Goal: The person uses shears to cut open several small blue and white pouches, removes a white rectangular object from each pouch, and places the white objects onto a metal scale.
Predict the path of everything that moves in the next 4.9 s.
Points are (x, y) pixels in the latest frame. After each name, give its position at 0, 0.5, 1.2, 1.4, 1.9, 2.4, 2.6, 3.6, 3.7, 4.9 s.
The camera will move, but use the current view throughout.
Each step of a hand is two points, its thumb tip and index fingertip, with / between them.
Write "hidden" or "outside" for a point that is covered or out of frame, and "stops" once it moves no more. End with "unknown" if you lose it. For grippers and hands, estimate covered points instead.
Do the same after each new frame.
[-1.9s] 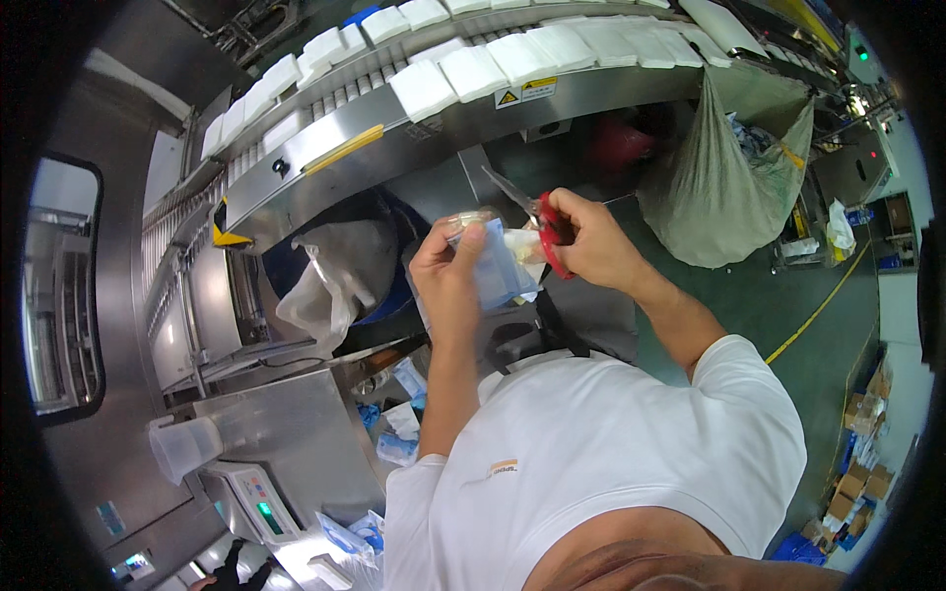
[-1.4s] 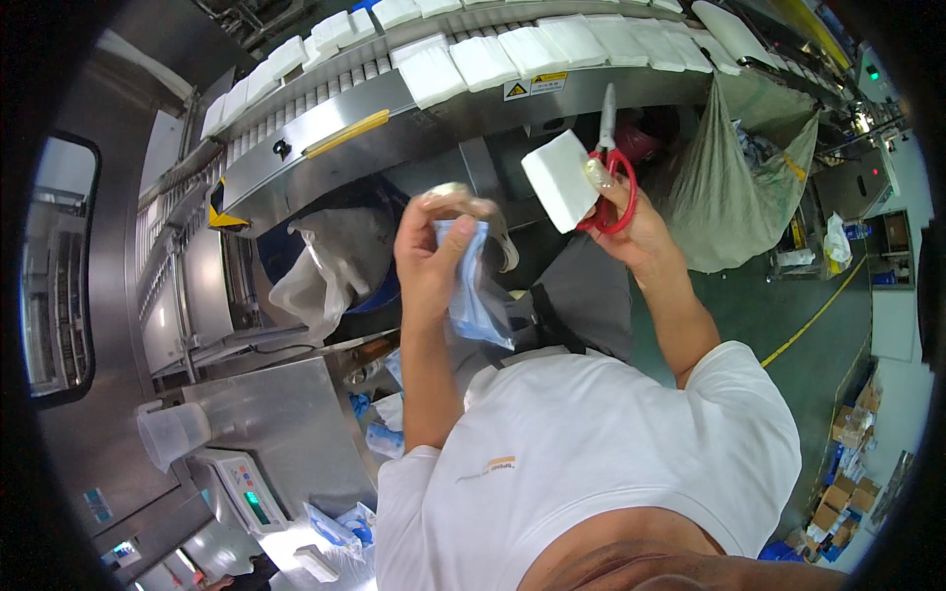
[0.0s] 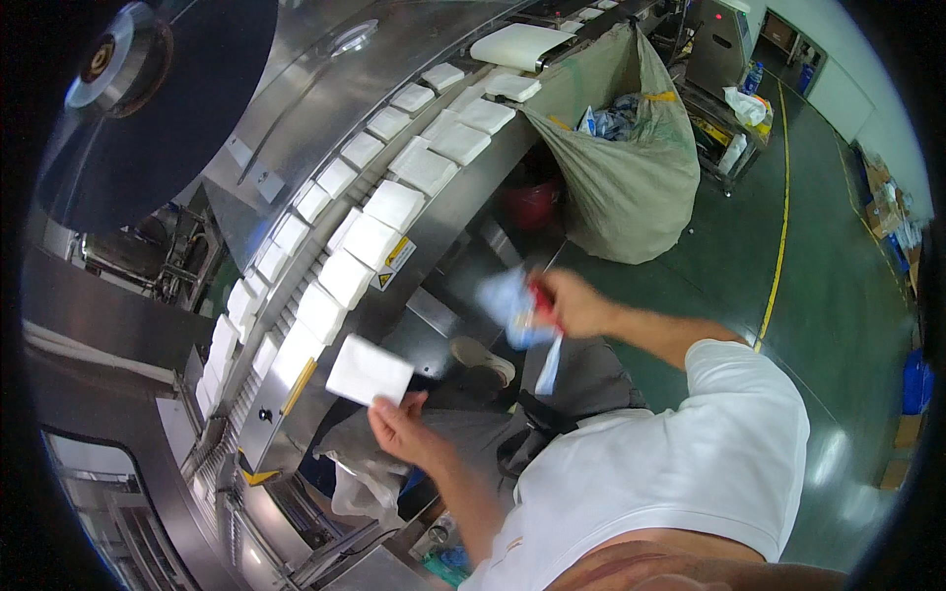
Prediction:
red-handled shears: (541, 303) (632, 100) (637, 174) (633, 178) (538, 259) (471, 370) (477, 370) (462, 382) (469, 367) (512, 397)
blue and white pouch: (517, 307) (606, 94) hidden hidden hidden hidden hidden hidden hidden hidden
white folded wipe stack: (370, 372) (297, 357) (256, 271) (259, 268) hidden hidden hidden hidden hidden hidden
blue and white pouch: outside outside outside outside outside outside outside (436, 438) (442, 422) (369, 401)
left hand: (381, 401)/(395, 394) (294, 384)/(311, 377) (248, 272)/(255, 285) (255, 268)/(257, 285) (273, 392)/(260, 393) outside outside (415, 441)/(412, 439) (419, 423)/(418, 425) (417, 406)/(392, 397)
right hand: (523, 325)/(527, 299) (625, 94)/(639, 96) (636, 165)/(638, 156) (629, 173)/(630, 164) (531, 265)/(528, 256) (479, 385)/(475, 375) (485, 387)/(479, 378) (470, 422)/(454, 396) (478, 405)/(463, 380) (509, 417)/(522, 414)

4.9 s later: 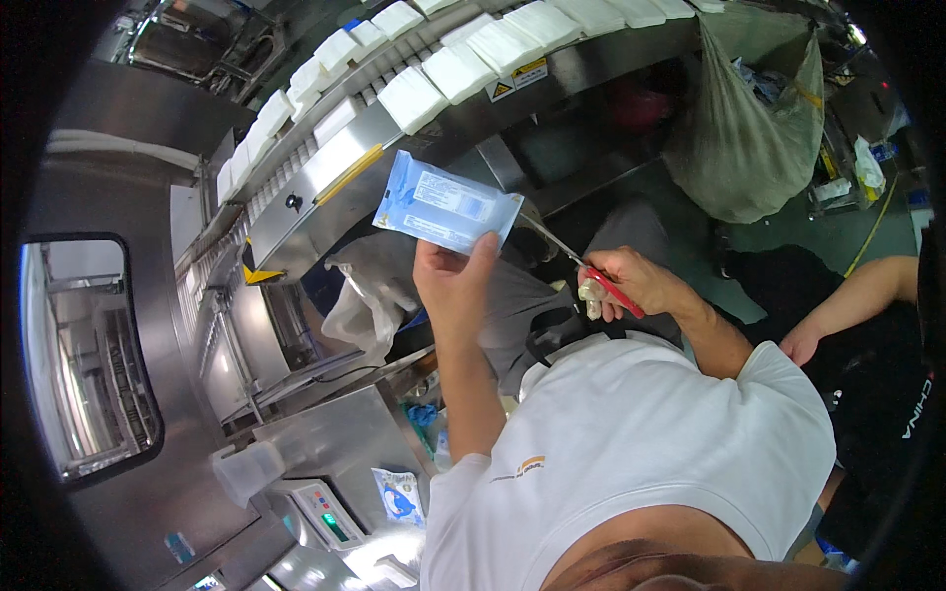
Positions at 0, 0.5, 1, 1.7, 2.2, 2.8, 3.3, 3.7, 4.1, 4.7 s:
red-handled shears: (588, 270) (590, 275) (589, 269) (563, 282) (581, 238) (648, 235) (626, 170) (621, 169) (634, 178) (686, 159)
blue and white pouch: (446, 207) (443, 210) (452, 213) (527, 255) (562, 278) (544, 176) (603, 210) (589, 222) (591, 234) (583, 224)
left hand: (494, 234)/(464, 215) (488, 239)/(461, 222) (494, 246)/(468, 225) (526, 282)/(526, 271) (541, 255)/(540, 250) (487, 129)/(493, 126) (582, 162)/(576, 158) (564, 169)/(560, 170) (569, 170)/(565, 172) (541, 163)/(540, 165)
right hand: (579, 290)/(587, 293) (592, 295)/(599, 294) (587, 289)/(600, 295) (569, 280)/(573, 274) (571, 254)/(573, 235) (623, 257)/(641, 243) (616, 192)/(624, 166) (608, 209)/(618, 174) (611, 217)/(616, 174) (645, 187)/(659, 164)

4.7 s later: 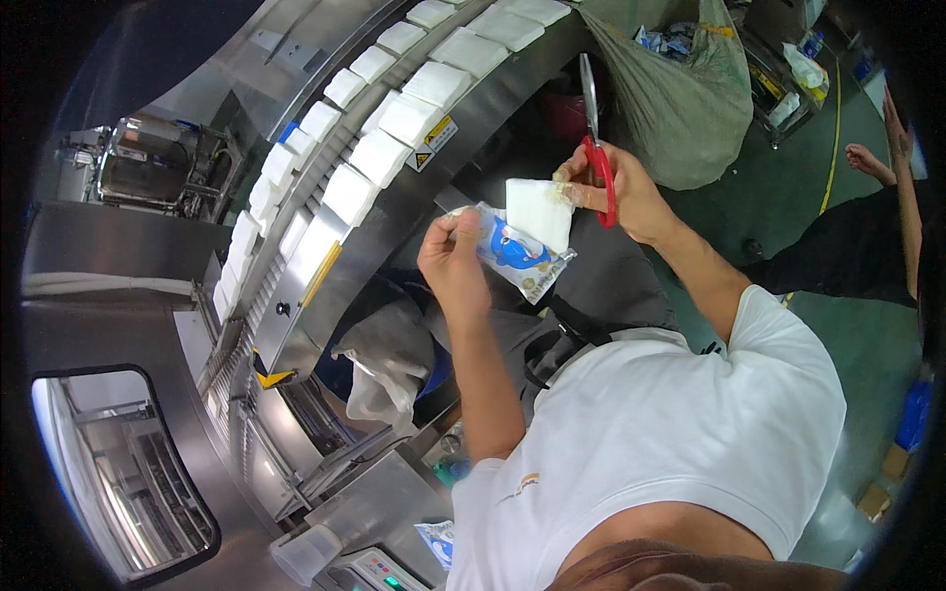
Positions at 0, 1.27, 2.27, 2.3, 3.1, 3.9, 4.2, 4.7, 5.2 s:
red-handled shears: (597, 155) (619, 173) (715, 47) (715, 38) (709, 160) (572, 205) (536, 242) (517, 279) (528, 249)
blue and white pouch: (519, 256) (540, 304) (684, 39) (682, 33) hidden hidden hidden hidden hidden
white folded wipe stack: (538, 213) (540, 223) (444, 220) (441, 212) (303, 135) hidden hidden hidden hidden
blue and white pouch: (438, 542) (438, 542) (438, 542) (438, 542) (438, 542) (438, 542) (427, 513) (511, 329) (442, 282)
left hand: (470, 214)/(470, 215) (533, 242)/(529, 220) (445, 248)/(457, 251) (445, 241)/(458, 246) (305, 131)/(308, 147) (468, 545)/(428, 556) (462, 516)/(422, 524) (514, 355)/(475, 315) (479, 294)/(465, 281)
right hand: (568, 198)/(575, 171) (612, 240)/(589, 178) (688, 49)/(687, 57) (696, 40)/(694, 47) (710, 138)/(702, 143) (563, 210)/(560, 212) (533, 248)/(526, 246) (520, 318)/(513, 293) (523, 270)/(519, 259)

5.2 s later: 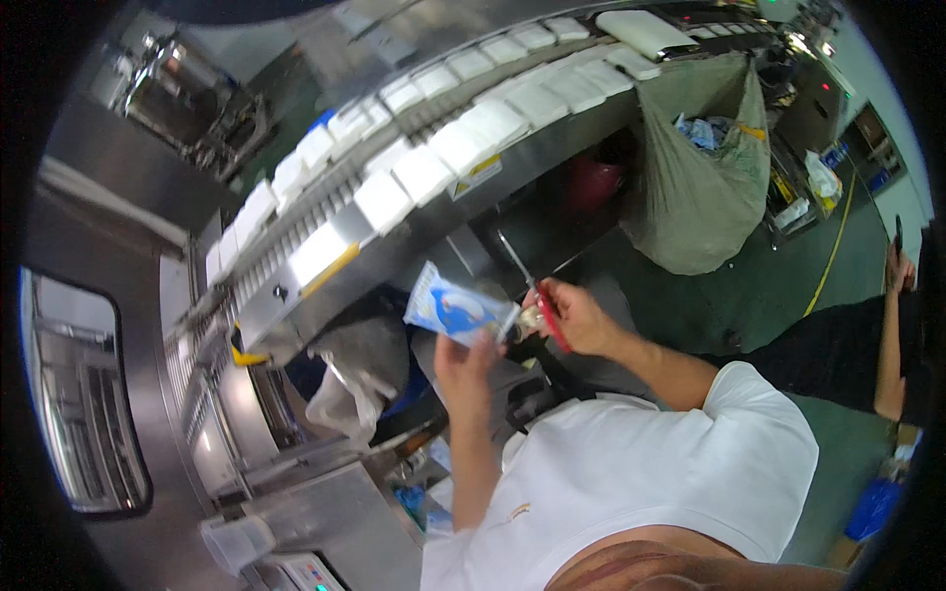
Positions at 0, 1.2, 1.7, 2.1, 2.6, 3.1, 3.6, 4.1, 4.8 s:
red-handled shears: (540, 300) (530, 325) (529, 345) (532, 328) (562, 316) (536, 286) hidden hidden hidden
blue and white pouch: (458, 310) (484, 305) (511, 346) (525, 367) (467, 326) (498, 342) (531, 374) (498, 398) (459, 350)
left hand: (486, 330)/(473, 314) (492, 329)/(490, 322) (475, 349)/(468, 332) (501, 335)/(502, 334) (432, 294)/(434, 294) (474, 301)/(476, 302) (522, 325)/(525, 320) (474, 351)/(474, 343) (412, 304)/(418, 312)
right hand: (530, 318)/(528, 307) (542, 339)/(537, 325) (538, 352)/(534, 337) (544, 343)/(528, 330) (543, 341)/(554, 324) (517, 317)/(528, 298) (581, 0)/outside (505, 69)/(485, 59) (538, 381)/(556, 367)

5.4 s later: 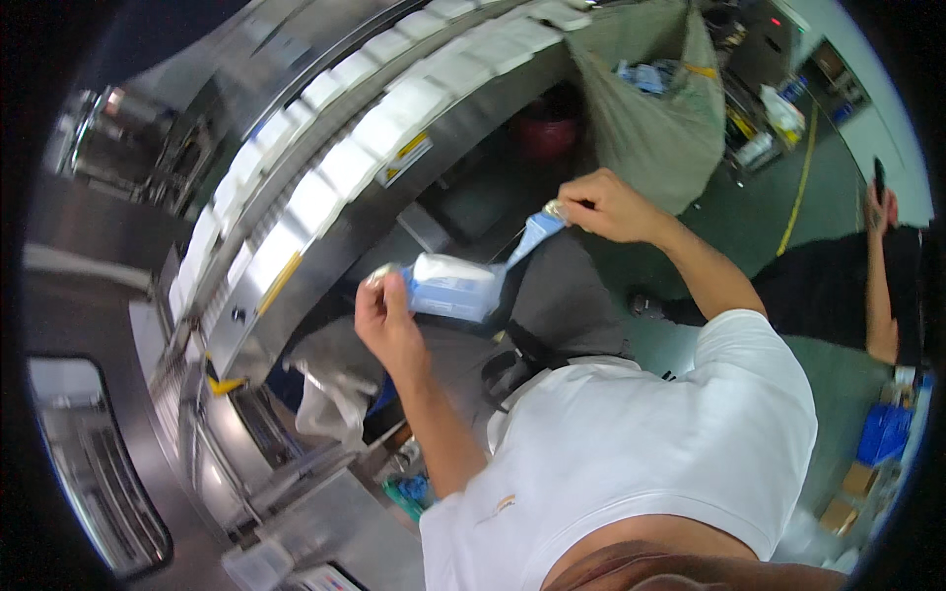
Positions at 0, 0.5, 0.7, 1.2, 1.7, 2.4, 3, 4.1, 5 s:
blue and white pouch: (455, 290) (497, 290) (496, 294) (491, 290) (486, 284) (472, 325) (478, 348) (425, 342) (621, 71)
white folded wipe stack: (451, 269) (504, 270) (503, 274) (503, 277) (498, 265) (522, 201) (482, 251) hidden hidden
left hand: (392, 275)/(397, 277) (467, 254)/(462, 256) (471, 255)/(464, 261) (468, 257)/(461, 260) (448, 260)/(446, 263) (434, 269)/(429, 267) (471, 280)/(458, 257) (370, 306)/(358, 303) (383, 483)/(369, 480)
right hand: (561, 211)/(575, 217) (529, 283)/(506, 246) (508, 275)/(503, 255) (507, 272)/(501, 257) (528, 262)/(532, 252) (547, 187)/(533, 182) (500, 242)/(485, 222) (392, 216)/(373, 202) (590, 77)/(596, 69)

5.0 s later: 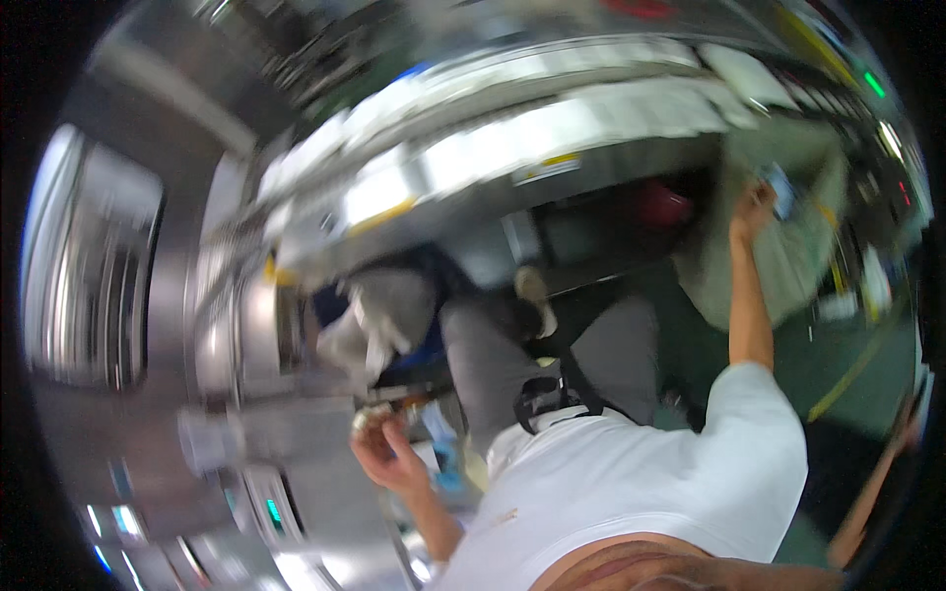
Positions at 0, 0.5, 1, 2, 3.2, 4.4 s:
white folded wipe stack: hidden (307, 554) (321, 555) (329, 504) (455, 327) (455, 322)
left hand: (386, 423)/(374, 414) (307, 557)/(297, 563) (319, 557)/(314, 563) (336, 518)/(306, 501) (460, 339)/(427, 307) (441, 338)/(438, 316)
right hand: (751, 182)/(758, 178) (560, 260)/(554, 249) (568, 264)/(564, 256) (527, 322)/(524, 311) (493, 317)/(473, 302) (526, 298)/(523, 266)

